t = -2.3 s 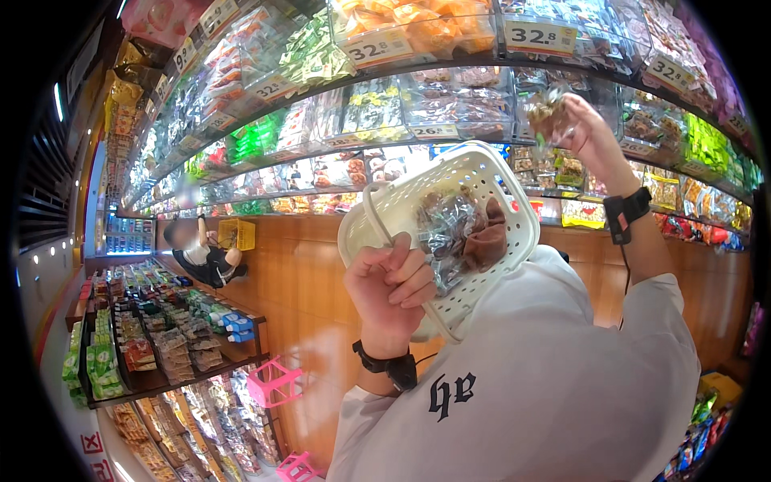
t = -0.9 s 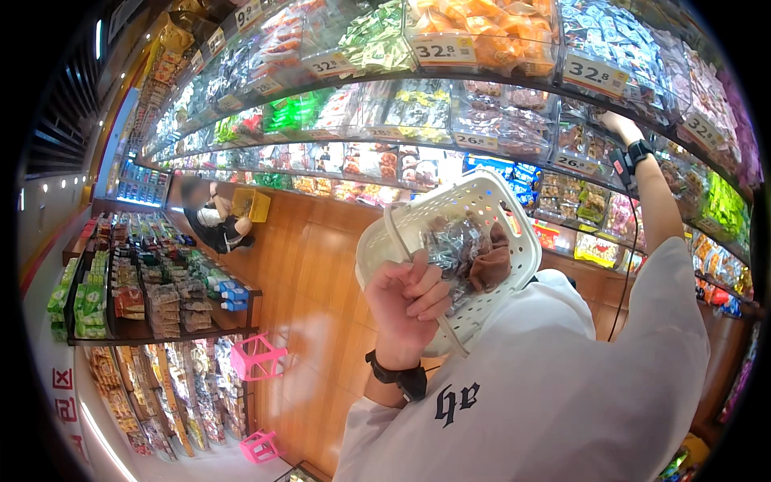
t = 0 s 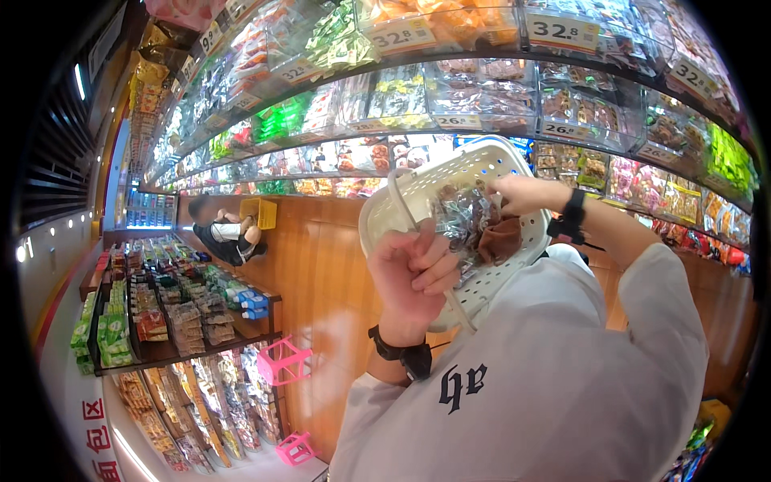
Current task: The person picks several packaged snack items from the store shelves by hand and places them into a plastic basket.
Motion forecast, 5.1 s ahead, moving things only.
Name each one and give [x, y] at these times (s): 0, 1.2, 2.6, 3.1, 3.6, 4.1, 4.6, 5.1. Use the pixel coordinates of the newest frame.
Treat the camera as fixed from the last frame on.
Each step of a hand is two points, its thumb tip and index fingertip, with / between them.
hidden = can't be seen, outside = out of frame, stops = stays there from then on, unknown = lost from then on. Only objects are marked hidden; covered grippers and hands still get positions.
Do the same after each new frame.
white plastic shopping basket: [455, 227] [414, 250] [387, 214] [347, 228] [365, 227] [390, 239] [383, 220] [389, 217]
clear packet of brown snack: [484, 200] [582, 88] hidden hidden hidden hidden hidden hidden
clear packet of brown snack: hidden hidden hidden hidden hidden [445, 213] [564, 95] [557, 90]
left hand: [410, 231]/[409, 255] [374, 259]/[376, 277] [350, 193]/[341, 211] [328, 204]/[320, 221] [343, 203]/[334, 219] [351, 223]/[346, 243] [346, 213]/[341, 238] [345, 218]/[345, 241]
right hand: [501, 210]/[493, 201] [592, 78]/[596, 79] unknown

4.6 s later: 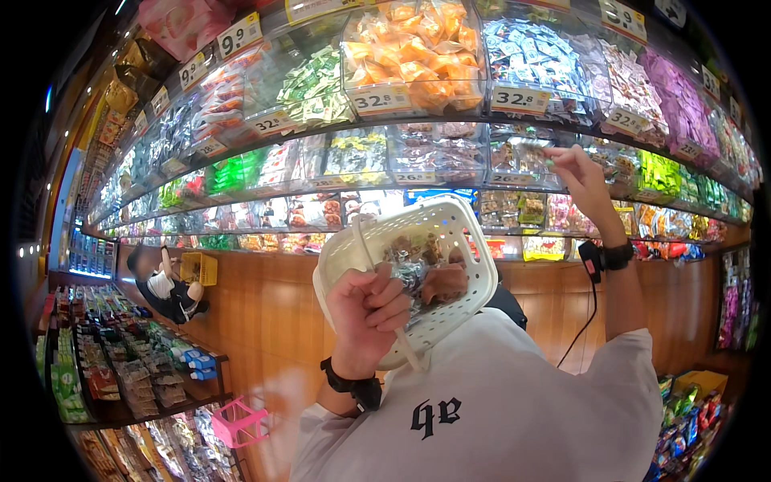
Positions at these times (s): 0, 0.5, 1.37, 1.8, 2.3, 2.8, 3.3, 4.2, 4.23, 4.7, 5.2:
white plastic shopping basket: [407, 275] [414, 272] [415, 250] [397, 237] [392, 252] [385, 251] [402, 256] [383, 256] [383, 255] [394, 252] [379, 255]
clear packet of brown snack: [531, 158] [516, 148] hidden hidden hidden hidden hidden hidden hidden hidden hidden
clear packet of brown snack: hidden hidden [411, 242] [490, 185] [531, 153] [517, 149] hidden hidden hidden hidden hidden
clear packet of brown snack: hidden hidden hidden hidden hidden hidden [400, 246] [538, 144] [539, 143] [524, 148] [516, 155]
left hand: [372, 271]/[367, 293] [374, 275]/[372, 297] [393, 250]/[385, 270] [366, 241]/[363, 261] [360, 252]/[357, 272] [357, 252]/[354, 271] [377, 258]/[371, 277] [354, 259]/[351, 278] [354, 259]/[351, 278] [364, 253]/[360, 272] [353, 254]/[351, 272]
right hand: [556, 168]/[559, 168] [532, 148]/[526, 145] [410, 233]/[424, 230] [514, 197]/[504, 182] [542, 153]/[544, 145] [535, 145]/[531, 142] [408, 265]/[402, 241] [556, 151]/[559, 148] [554, 154]/[557, 151] [528, 163]/[524, 152] [511, 162]/[518, 153]

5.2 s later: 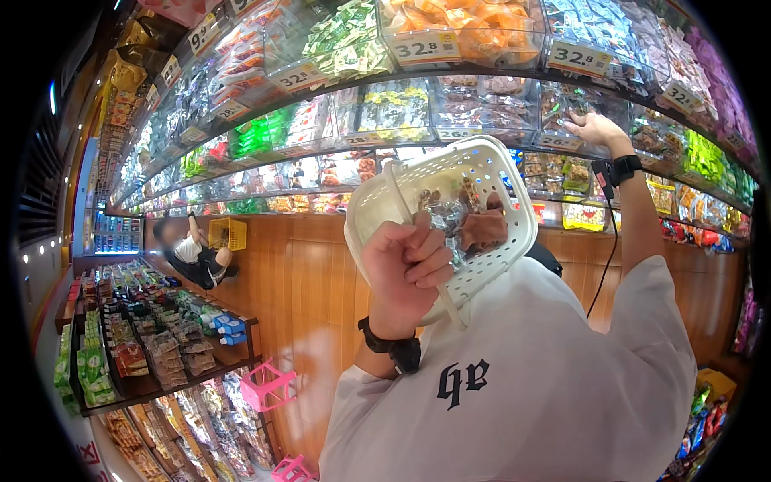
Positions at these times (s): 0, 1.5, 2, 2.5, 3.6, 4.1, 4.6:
white plastic shopping basket: [441, 224] [422, 235] [383, 283] [362, 306] [356, 308] [360, 306] [381, 302]
left hand: [409, 223]/[407, 245] [392, 237]/[387, 260] [359, 285]/[361, 301] [342, 305]/[345, 320] [336, 308]/[339, 323] [340, 309]/[343, 324] [358, 305]/[359, 324]
right hand: [567, 126]/[572, 117] [585, 137]/[598, 128] [577, 79]/[583, 77] [555, 83]/[564, 71] [537, 93]/[545, 87] [543, 117]/[563, 125] [538, 139]/[565, 142]

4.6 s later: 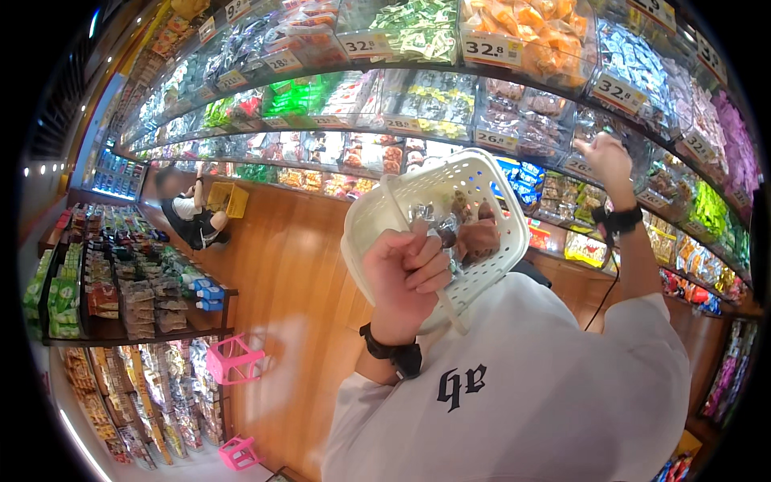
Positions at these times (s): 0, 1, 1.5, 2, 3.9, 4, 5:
white plastic shopping basket: [435, 235] [500, 231] [504, 214] [445, 210] [407, 225] [409, 224] [456, 210]
clear packet of brown snack: hidden [526, 191] [575, 167] [613, 144] hidden hidden hidden
left hand: [411, 234]/[404, 256] [478, 222]/[469, 242] [478, 210]/[468, 229] [419, 212]/[415, 230] [390, 231]/[387, 249] [392, 229]/[389, 248] [439, 213]/[432, 232]
right hand: [575, 144]/[597, 153] [543, 192]/[545, 189] [590, 193]/[591, 182] [626, 144]/[629, 145] [567, 161]/[574, 148] [552, 169]/[557, 157] [554, 196]/[551, 196]

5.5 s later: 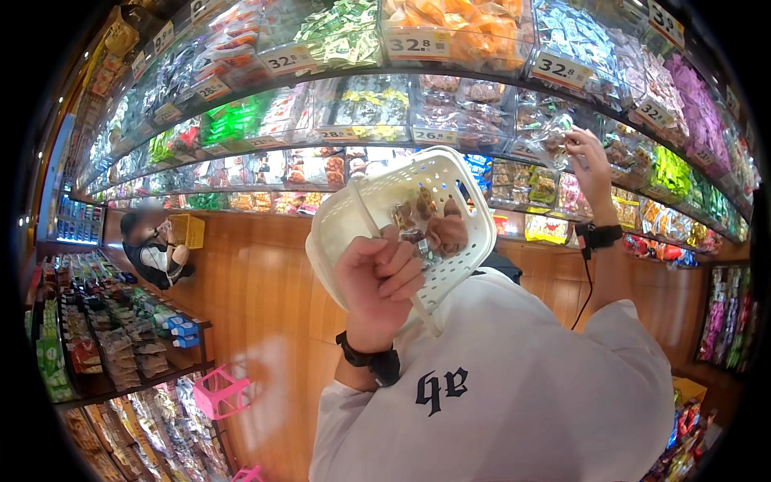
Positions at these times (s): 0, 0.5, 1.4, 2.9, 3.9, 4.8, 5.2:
white plastic shopping basket: [402, 235] [384, 256] [399, 226] [527, 189] [519, 185] [493, 191] [483, 203]
clear packet of brown snack: [554, 140] [540, 116] hidden hidden hidden hidden hidden
clear packet of brown snack: hidden hidden [407, 239] [590, 119] hidden hidden hidden
clear packet of brown snack: hidden hidden hidden hidden [468, 187] [599, 142] [570, 113]
left hand: [383, 241]/[376, 263] [369, 257]/[366, 280] [373, 240]/[371, 262] [472, 187]/[472, 213] [486, 168]/[477, 190] [446, 177]/[438, 200] [437, 195]/[428, 221]
right hand: [572, 154]/[573, 149] [553, 121]/[550, 118] [416, 260]/[413, 235] [606, 109]/[612, 112] [479, 193]/[474, 177] [593, 117]/[594, 120] [570, 99]/[580, 99]

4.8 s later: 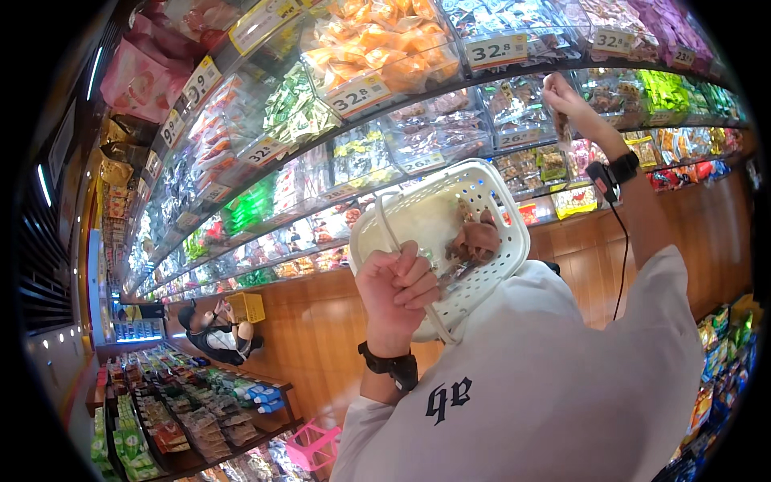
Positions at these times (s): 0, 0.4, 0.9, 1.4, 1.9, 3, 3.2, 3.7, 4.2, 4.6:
white plastic shopping basket: [441, 246] [434, 261] [422, 268] [425, 268] [441, 253] [448, 265] [442, 259] [454, 258] [449, 268] [449, 267]
clear packet of brown snack: [560, 123] [532, 97] hidden hidden hidden hidden hidden hidden hidden hidden
clear packet of brown snack: hidden hidden hidden hidden [468, 214] [462, 209] [457, 219] [505, 169] [539, 95] [529, 107]
left hand: [394, 252]/[394, 273] [390, 270]/[391, 292] [386, 277]/[387, 299] [386, 279]/[387, 300] [405, 261]/[406, 282] [423, 274]/[421, 294] [415, 267]/[413, 287] [417, 259]/[417, 281] [410, 274]/[411, 297] [412, 273]/[412, 295]
right hand: [542, 101]/[547, 101] [524, 84]/[536, 77] [545, 94]/[542, 84] [542, 84]/[540, 81] [481, 217]/[477, 213] [467, 224]/[462, 219] [470, 215]/[467, 208] [530, 178]/[522, 150] [549, 102]/[562, 87] [538, 108]/[540, 98]

